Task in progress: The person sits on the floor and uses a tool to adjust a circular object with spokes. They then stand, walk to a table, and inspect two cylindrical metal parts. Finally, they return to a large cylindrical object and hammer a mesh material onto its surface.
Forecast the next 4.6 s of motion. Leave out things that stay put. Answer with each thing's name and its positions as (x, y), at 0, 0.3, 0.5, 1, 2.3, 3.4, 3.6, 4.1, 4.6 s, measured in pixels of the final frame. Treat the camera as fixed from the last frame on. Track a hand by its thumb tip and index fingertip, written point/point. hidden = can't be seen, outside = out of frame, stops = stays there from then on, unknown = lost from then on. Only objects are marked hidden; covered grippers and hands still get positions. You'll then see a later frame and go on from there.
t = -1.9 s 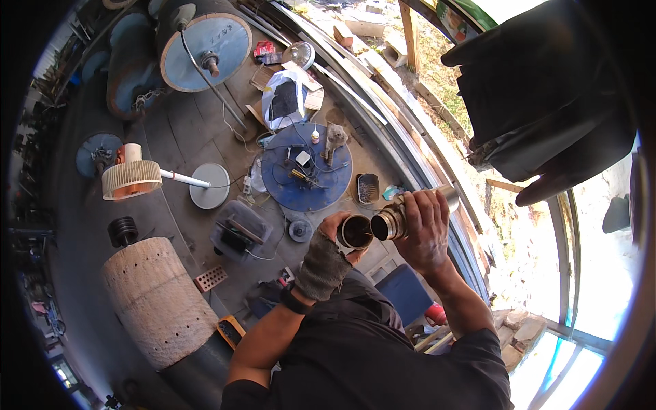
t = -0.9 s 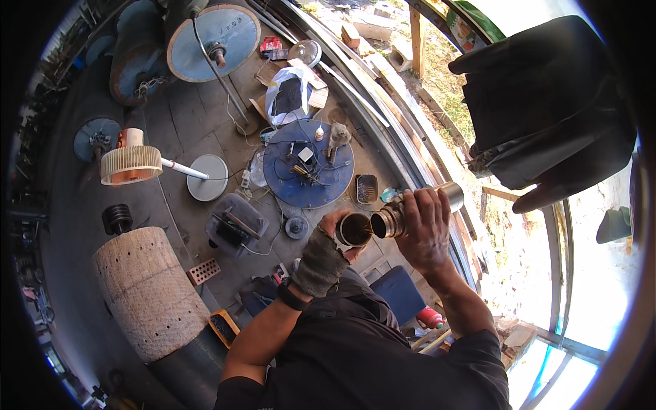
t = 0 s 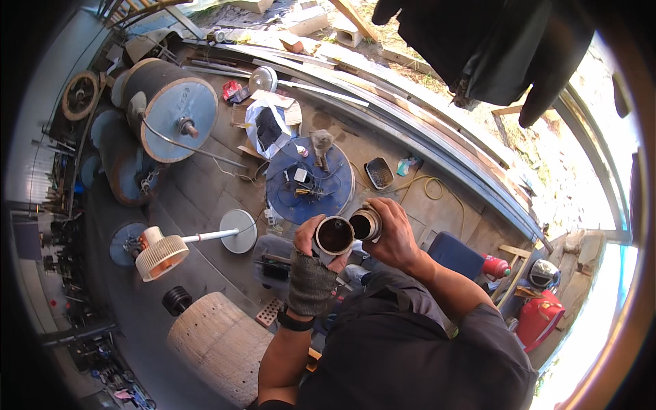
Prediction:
steel thermos flask: (368, 222) (375, 219) (380, 218) (382, 218) (373, 227) (378, 207) stops
steel thermos cup: (334, 236) (351, 227) (359, 220) (374, 211) (329, 248) (331, 252) (331, 250) (330, 249) (326, 249)
left hand: (348, 250)/(322, 218) (352, 242)/(337, 207) (357, 238)/(347, 201) (361, 233)/(385, 211) (349, 257)/(323, 233) (358, 255)/(326, 232) (356, 256)/(326, 232) stops
right hand: (367, 237)/(370, 201) (373, 235)/(376, 200) (375, 236)/(381, 199) (377, 235)/(384, 198) (374, 238)/(371, 201) (375, 214)/(363, 190) (373, 213)/(361, 189) stops

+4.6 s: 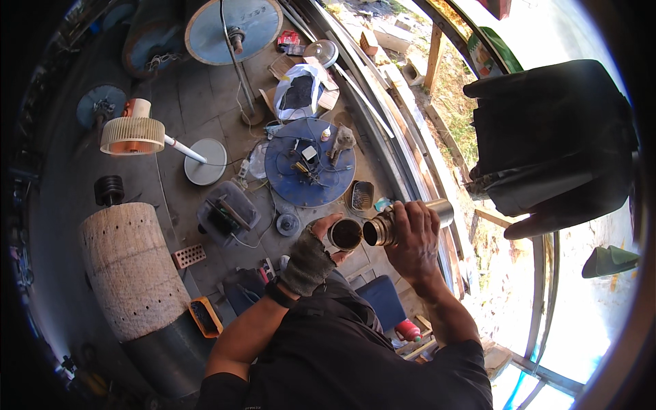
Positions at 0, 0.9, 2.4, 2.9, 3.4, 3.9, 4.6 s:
steel thermos flask: (408, 222) (371, 213) (308, 193) stops
steel thermos cup: (344, 235) (327, 225) (285, 188) stops
left hand: (348, 252)/(340, 215) (335, 242)/(322, 210) (295, 197)/(280, 183) (296, 206)/(277, 189) (284, 284)/(269, 285) (293, 311)/(289, 312) (295, 352)/(292, 353)
right hand: (390, 229)/(400, 203) (369, 229)/(378, 195) (307, 209)/(318, 183) (321, 252)/(326, 229) (290, 240)/(299, 238) (263, 271)/(261, 268) (256, 291)/(258, 276)

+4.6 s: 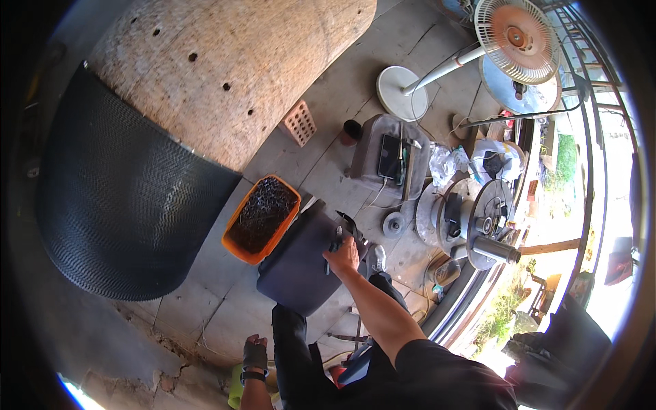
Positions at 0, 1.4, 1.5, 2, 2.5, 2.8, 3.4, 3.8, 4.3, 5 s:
green-handled cutting pliers: (335, 249) hidden hidden hidden hidden hidden hidden hidden (416, 176) (416, 176)
orange tray of nails: (261, 218) (261, 218) (261, 218) (261, 218) (261, 218) (261, 218) (289, 221) (275, 212) (261, 218) (261, 218)
left hand: (266, 339)/(258, 334) (241, 345)/(227, 335) (231, 349)/(221, 340) (269, 349)/(265, 345) (258, 315)/(255, 312) (283, 270)/(274, 260) (285, 236)/(280, 231) (276, 229)/(270, 222) (269, 262)/(263, 252) (271, 286)/(254, 272)
right hand: (327, 251)/(347, 240) (427, 248)/(435, 251) (434, 236)/(444, 244) (395, 211)/(397, 215) (374, 213)/(373, 214) (323, 246)/(321, 244) (313, 217)/(307, 212) (313, 221)/(307, 215) (352, 196)/(352, 193) (342, 146)/(340, 143)

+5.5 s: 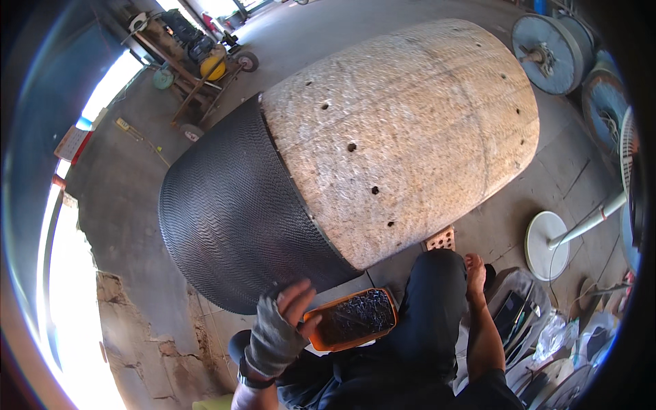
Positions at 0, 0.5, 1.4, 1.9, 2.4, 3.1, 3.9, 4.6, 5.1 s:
perforated red brick: (441, 241) (440, 246) (441, 246) (450, 256) stops
serrated metal wire strip: hidden hidden hidden hidden hidden hidden (440, 244) (394, 266) (365, 287)
left hand: (314, 321)/(310, 293) (243, 215)/(230, 200) (239, 211)/(226, 200) (237, 210)/(226, 200) (225, 219)/(207, 208) (230, 219)/(210, 205) (255, 212)/(244, 199) (363, 297)/(362, 280) (378, 294)/(369, 272)
right hand: (464, 258)/(467, 255) (449, 234)/(459, 233) (441, 243)/(448, 239) (457, 258)/(456, 251) (453, 239)/(456, 238) (451, 241)/(451, 237) (459, 243)/(458, 241) (404, 282)/(408, 279) (364, 296)/(373, 291)

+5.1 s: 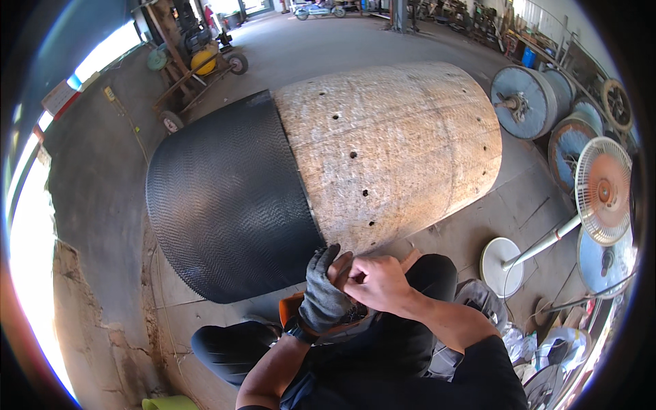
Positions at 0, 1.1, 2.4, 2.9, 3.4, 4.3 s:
perforated red brick: (408, 256) (411, 260) (427, 235) (430, 239) (428, 251) (432, 239)
serrated metal wire strip: (348, 275) (298, 250) (294, 260) (302, 254) (301, 256) (326, 254)
left hand: (357, 284)/(352, 262) (312, 253)/(301, 253) (309, 261)/(297, 258) (314, 259)/(307, 252) (312, 259)/(306, 252) (334, 260)/(331, 252)
right hand: (349, 281)/(357, 277) (408, 274)/(421, 255) (419, 234)/(439, 221) (421, 242)/(447, 223) (422, 238)/(434, 223) (404, 247)/(404, 241)

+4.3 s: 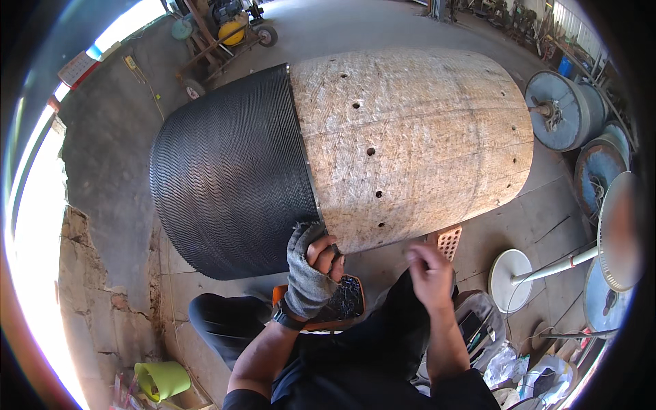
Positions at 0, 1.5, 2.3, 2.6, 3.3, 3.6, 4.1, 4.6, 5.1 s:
green-handled cutting pliers: hidden hidden (485, 358) (475, 363) (513, 355) (537, 298) (506, 254) (438, 247) (425, 256)
serrated metal wire strip: (330, 251) (339, 221) (336, 224) (347, 221) (369, 216) (385, 220) (403, 222) (416, 228) (418, 234)
left hand: (338, 258)/(336, 250) (345, 240)/(341, 239) (347, 232)/(352, 224) (356, 232)/(359, 222) (373, 230)/(379, 223) (386, 235)/(392, 230) (396, 242)/(399, 234) (410, 250)/(412, 242) (411, 248)/(411, 244)
right hand: (415, 253)/(415, 247) (351, 248)/(350, 246) (449, 289)/(455, 285) (471, 361)/(479, 359) (503, 354)/(504, 355) (531, 297)/(532, 294) (507, 270)/(509, 256) (465, 262)/(452, 241) (443, 266)/(449, 250)

